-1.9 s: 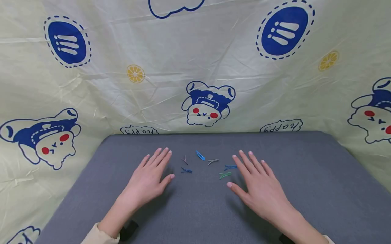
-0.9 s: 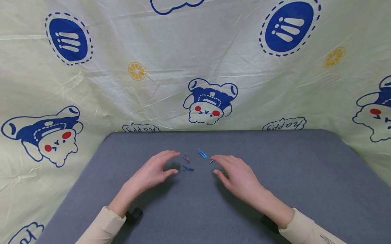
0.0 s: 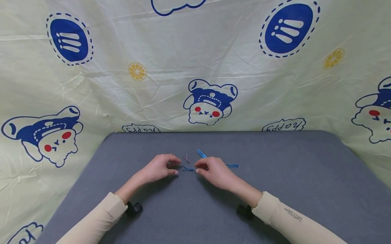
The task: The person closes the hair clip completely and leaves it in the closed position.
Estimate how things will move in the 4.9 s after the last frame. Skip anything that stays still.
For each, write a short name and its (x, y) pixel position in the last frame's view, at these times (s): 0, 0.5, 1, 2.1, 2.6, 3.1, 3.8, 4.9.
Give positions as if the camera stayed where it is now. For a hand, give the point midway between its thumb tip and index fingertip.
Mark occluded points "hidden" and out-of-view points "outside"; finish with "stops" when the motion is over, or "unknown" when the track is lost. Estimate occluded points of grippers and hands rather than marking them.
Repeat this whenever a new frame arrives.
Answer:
blue snap hair clip: (188, 169) (188, 169) (187, 169) (192, 169) (195, 166) (202, 167) (209, 177) (207, 182)
left hand: (187, 167) (187, 166) (187, 165) (186, 166) (189, 163) (195, 167) (202, 176) (212, 182)
right hand: (202, 168) (197, 167) (196, 167) (200, 168) (204, 166) (211, 166) (218, 175) (216, 180)

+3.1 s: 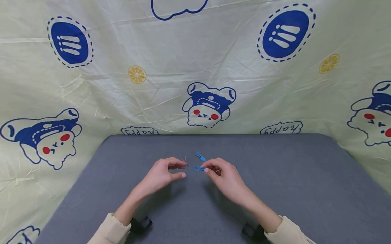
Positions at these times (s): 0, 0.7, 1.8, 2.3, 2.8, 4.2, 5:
blue snap hair clip: (201, 169) (208, 179) (206, 184) (207, 184) (206, 185) (207, 181) (205, 181)
left hand: (194, 169) (201, 178) (211, 184) (211, 185) (211, 186) (211, 181) (208, 183)
right hand: (210, 169) (217, 177) (215, 182) (216, 182) (216, 184) (219, 180) (215, 181)

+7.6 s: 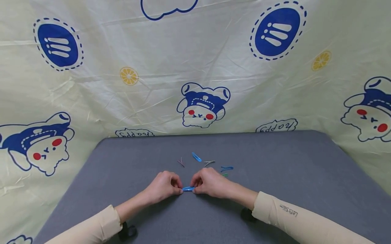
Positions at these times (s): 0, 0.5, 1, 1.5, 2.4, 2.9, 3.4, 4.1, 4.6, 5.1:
pink snap hair clip: (181, 163) (181, 163) (181, 163) (181, 163) (180, 162) (179, 163) (181, 165) (183, 163) (188, 161) (194, 163)
left hand: (189, 189) (189, 189) (184, 180) (177, 167) (177, 163) (177, 163) (177, 163) (175, 162) (180, 161) (186, 163)
right hand: (200, 189) (200, 189) (196, 178) (193, 166) (188, 164) (188, 162) (190, 163) (192, 162) (198, 161) (203, 163)

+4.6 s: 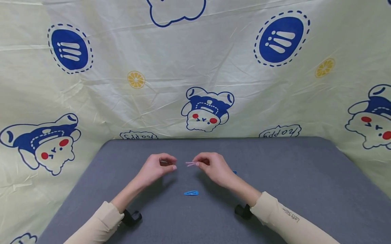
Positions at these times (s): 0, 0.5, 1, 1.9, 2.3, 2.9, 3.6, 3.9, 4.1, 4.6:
pink snap hair clip: (192, 163) (197, 166) (203, 169) (211, 182) (211, 184) (207, 189) stops
left hand: (184, 163) (189, 166) (197, 171) (206, 186) (209, 186) (211, 190) stops
right hand: (201, 164) (207, 166) (214, 169) (222, 182) (222, 184) (217, 186) (214, 189) stops

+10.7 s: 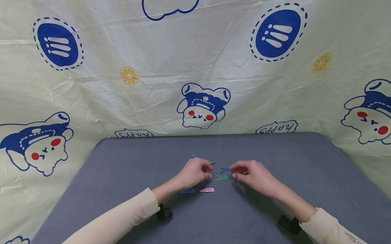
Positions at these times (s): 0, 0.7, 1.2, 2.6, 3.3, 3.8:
blue snap hair clip: (226, 170) (226, 170) (226, 170) (222, 167) (221, 171) (220, 180)
left hand: (219, 172) (223, 171) (223, 170) (217, 167) (215, 173) (214, 183)
right hand: (237, 171) (238, 168) (235, 168) (231, 166) (230, 171) (230, 180)

